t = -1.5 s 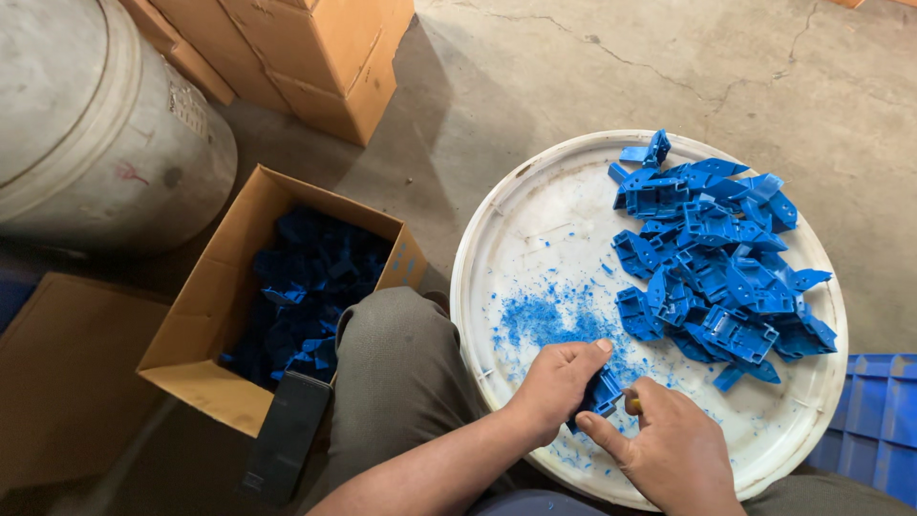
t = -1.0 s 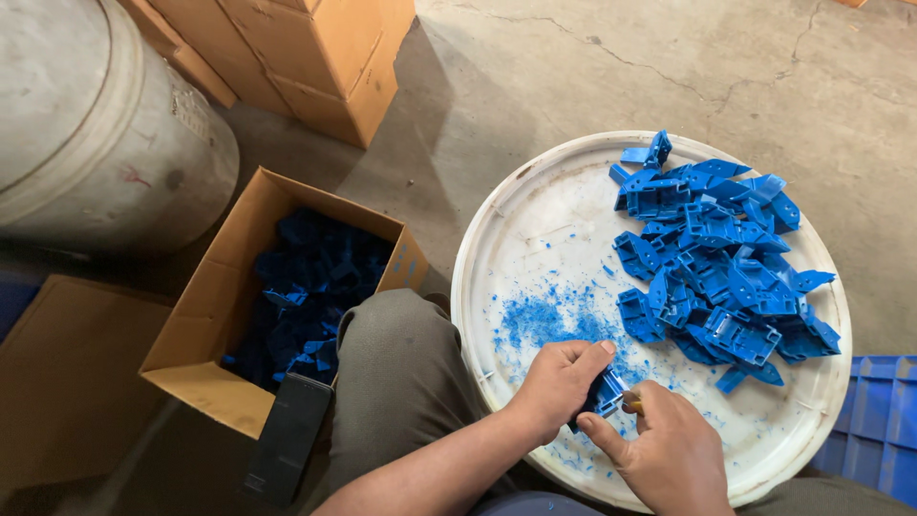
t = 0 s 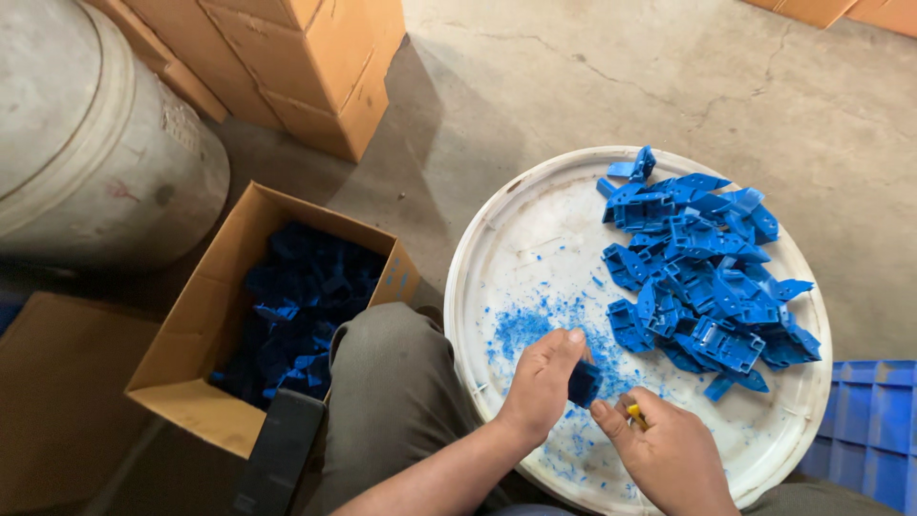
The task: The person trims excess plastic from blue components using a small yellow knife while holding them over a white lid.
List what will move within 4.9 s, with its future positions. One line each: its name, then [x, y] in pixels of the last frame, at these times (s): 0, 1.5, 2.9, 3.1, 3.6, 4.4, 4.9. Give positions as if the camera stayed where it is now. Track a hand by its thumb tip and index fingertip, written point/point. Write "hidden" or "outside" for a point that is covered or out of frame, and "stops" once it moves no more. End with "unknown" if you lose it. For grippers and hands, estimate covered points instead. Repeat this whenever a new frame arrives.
blue plastic component: [583, 383] [582, 390] [585, 396] [587, 396] [588, 390] [597, 401] [597, 401]
small yellow knife: [633, 413] hidden [600, 411] [604, 412] [623, 392] [628, 408] [626, 409]
left hand: [577, 335]/[586, 366] [581, 330]/[585, 359] [595, 337]/[587, 359] [595, 339]/[586, 365] [588, 329]/[587, 354] [613, 355]/[600, 382] [614, 357]/[602, 383]
right hand: [589, 408]/[620, 426] [631, 408]/[617, 415] [599, 417]/[601, 403] [597, 415]/[602, 397] [623, 397]/[619, 377] [570, 438]/[619, 403] [570, 437]/[623, 408]

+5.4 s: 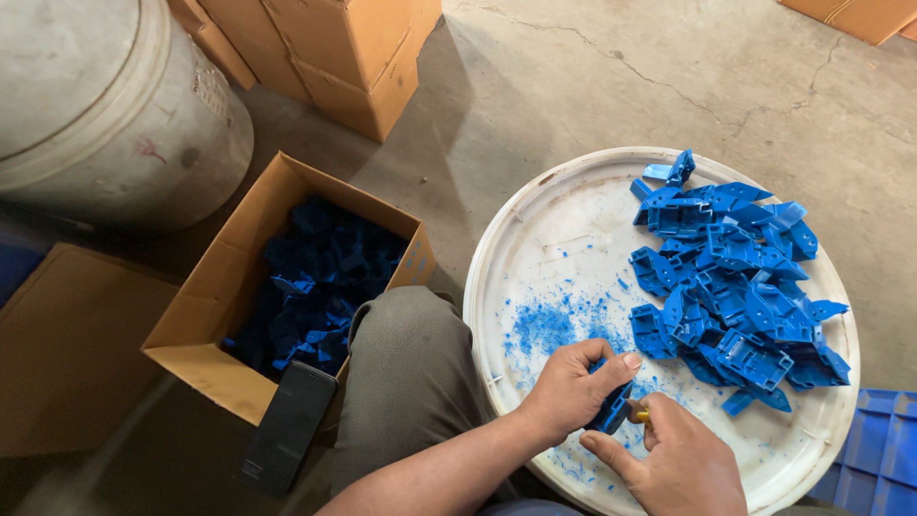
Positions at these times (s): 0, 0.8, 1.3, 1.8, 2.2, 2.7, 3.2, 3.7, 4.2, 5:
blue plastic component: [612, 406] [610, 408] [609, 405] [606, 400] [604, 399] [607, 397] [604, 376] [614, 376] [611, 376] [606, 392]
small yellow knife: [640, 416] [631, 421] [625, 428] [623, 427] [625, 424] [623, 429] [632, 428] [641, 413] [636, 419] [641, 384]
left hand: [636, 360]/[619, 388] [634, 363]/[617, 390] [633, 359]/[615, 385] [627, 351]/[608, 380] [625, 347]/[609, 377] [624, 348]/[608, 378] [593, 322]/[596, 349] [594, 325]/[602, 354] [597, 325]/[602, 353] [617, 331]/[609, 365]
right hand: [581, 444]/[637, 418] [573, 444]/[630, 421] [574, 438]/[626, 431] [575, 433]/[620, 424] [576, 428]/[621, 421] [577, 428]/[622, 428] [586, 420]/[625, 438] [602, 402]/[633, 432] [605, 401]/[632, 439] [643, 385]/[651, 383]

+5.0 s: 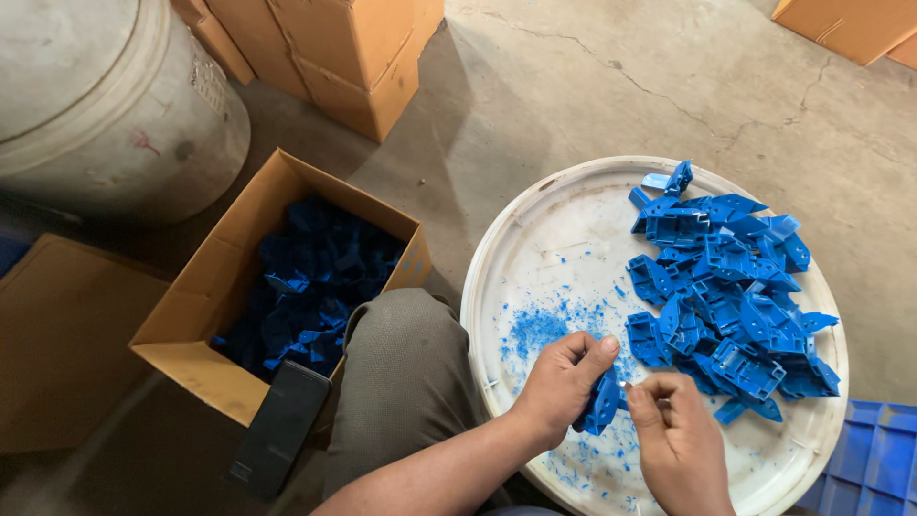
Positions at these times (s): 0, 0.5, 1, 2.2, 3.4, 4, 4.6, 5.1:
small yellow knife: [635, 393] [625, 401] [637, 428] [620, 416] [631, 432] [632, 390] [635, 440] [653, 421]
left hand: [613, 339]/[604, 373] [612, 338]/[601, 370] [597, 329]/[593, 359] [613, 340]/[594, 368] [616, 341]/[598, 367] [621, 345]/[609, 377] [614, 336]/[603, 368] [607, 341]/[615, 353]
right hand: [636, 394]/[644, 392] [625, 403]/[632, 406] [600, 433]/[622, 414] [576, 425]/[615, 415] [595, 427]/[611, 437] [636, 392]/[647, 395] [603, 436]/[620, 423] [622, 419]/[640, 389]

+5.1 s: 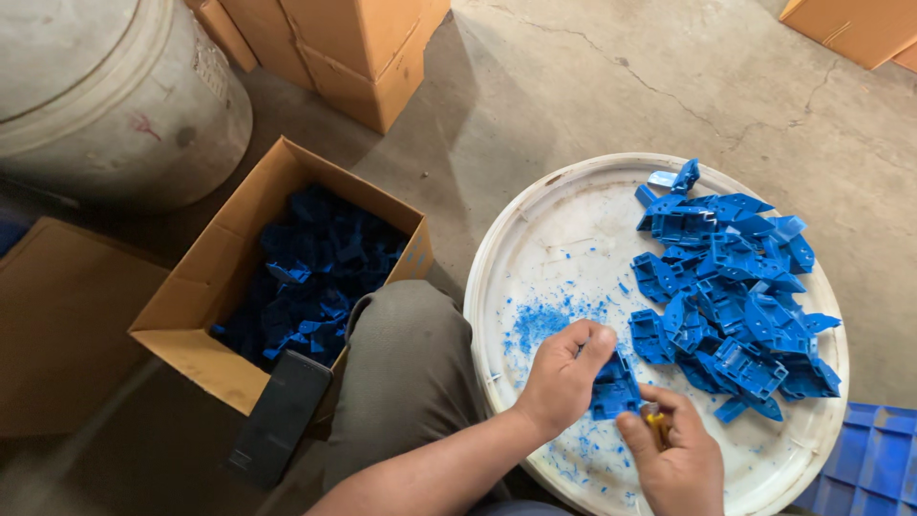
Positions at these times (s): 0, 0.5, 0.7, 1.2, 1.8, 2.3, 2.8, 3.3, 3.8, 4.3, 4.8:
blue plastic component: [613, 386] [603, 400] [603, 401] [599, 403] [595, 393] [613, 405] [610, 419] stops
small yellow knife: [655, 420] [632, 423] [633, 424] [624, 431] [629, 443] [648, 427] [642, 426] [638, 428] [630, 435] [620, 443] [613, 449]
left hand: [612, 338]/[619, 351] [599, 326]/[590, 375] [599, 328]/[589, 382] [585, 326]/[593, 372] [574, 319]/[603, 364] [634, 374]/[616, 371] [623, 376]/[620, 381] [621, 385]/[617, 389] stops
right hand: [624, 418]/[642, 388] [588, 432]/[629, 424] [587, 431]/[630, 430] [584, 434]/[621, 434] [585, 437]/[617, 456] [622, 417]/[618, 410] [590, 447]/[621, 412] [574, 462]/[622, 426] [570, 453]/[628, 447] [571, 446]/[607, 440] [572, 447]/[616, 455]

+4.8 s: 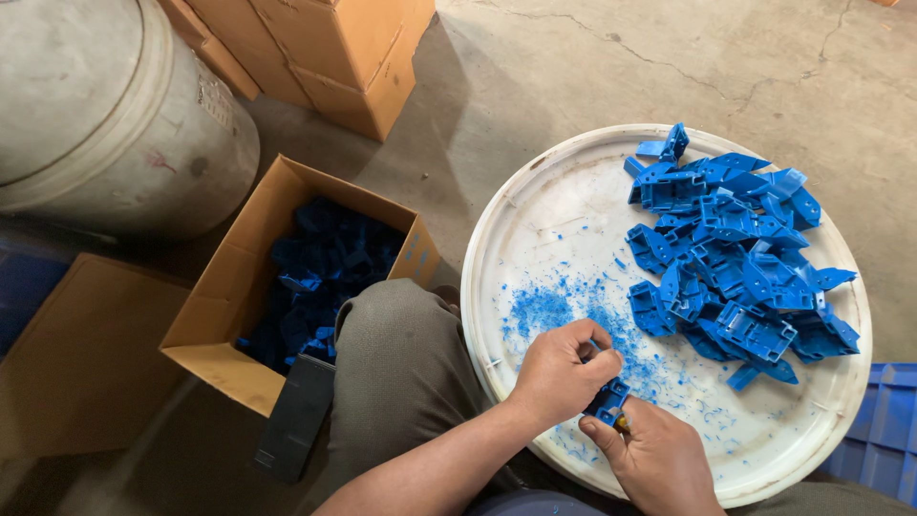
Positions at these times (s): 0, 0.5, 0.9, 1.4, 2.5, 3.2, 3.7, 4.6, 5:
blue plastic component: [606, 398] [607, 384] [605, 375] [604, 378] [601, 374] [608, 370] stops
small yellow knife: [620, 423] [625, 420] [654, 391] [646, 387] [640, 400] [636, 388] [627, 403] [637, 393] [632, 401]
left hand: [616, 358]/[610, 356] [611, 345]/[607, 350] [599, 329]/[600, 355] [598, 331]/[597, 355] [584, 326]/[587, 355] [591, 334]/[597, 348] [599, 340]/[599, 347] [600, 359]/[605, 348] [605, 357]/[608, 346]
right hand: [578, 424]/[626, 429] [590, 413]/[626, 431] [615, 390]/[634, 385] [588, 392]/[639, 389] [596, 404]/[624, 410] [590, 395]/[638, 394] [598, 400]/[634, 417] [590, 388]/[632, 403] [597, 386]/[624, 411]

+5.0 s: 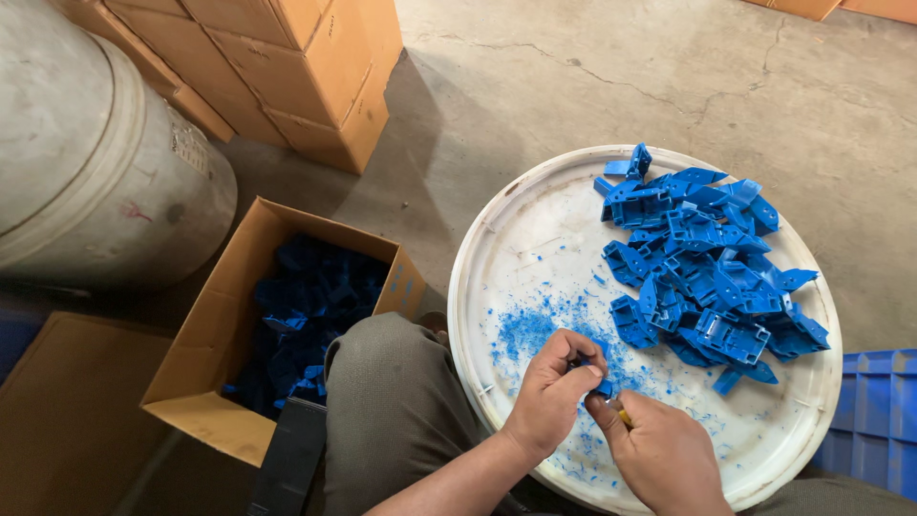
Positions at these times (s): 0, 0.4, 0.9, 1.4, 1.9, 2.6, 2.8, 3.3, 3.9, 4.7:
left hand: [593, 374]/[595, 363] [591, 345]/[595, 360] [598, 347]/[598, 378] [601, 350]/[597, 382] [602, 349]/[597, 384] [598, 347]/[592, 380] [600, 348]/[592, 381] [603, 349]/[593, 383] [598, 348]/[588, 382] [595, 345]/[591, 375]
right hand: [588, 404]/[616, 426] [586, 414]/[621, 411] [566, 436]/[616, 402] [567, 436]/[619, 405] [562, 441]/[617, 404] [565, 434]/[613, 415] [562, 433]/[618, 415] [567, 435]/[614, 421] [561, 431]/[612, 417] [564, 427]/[617, 429]

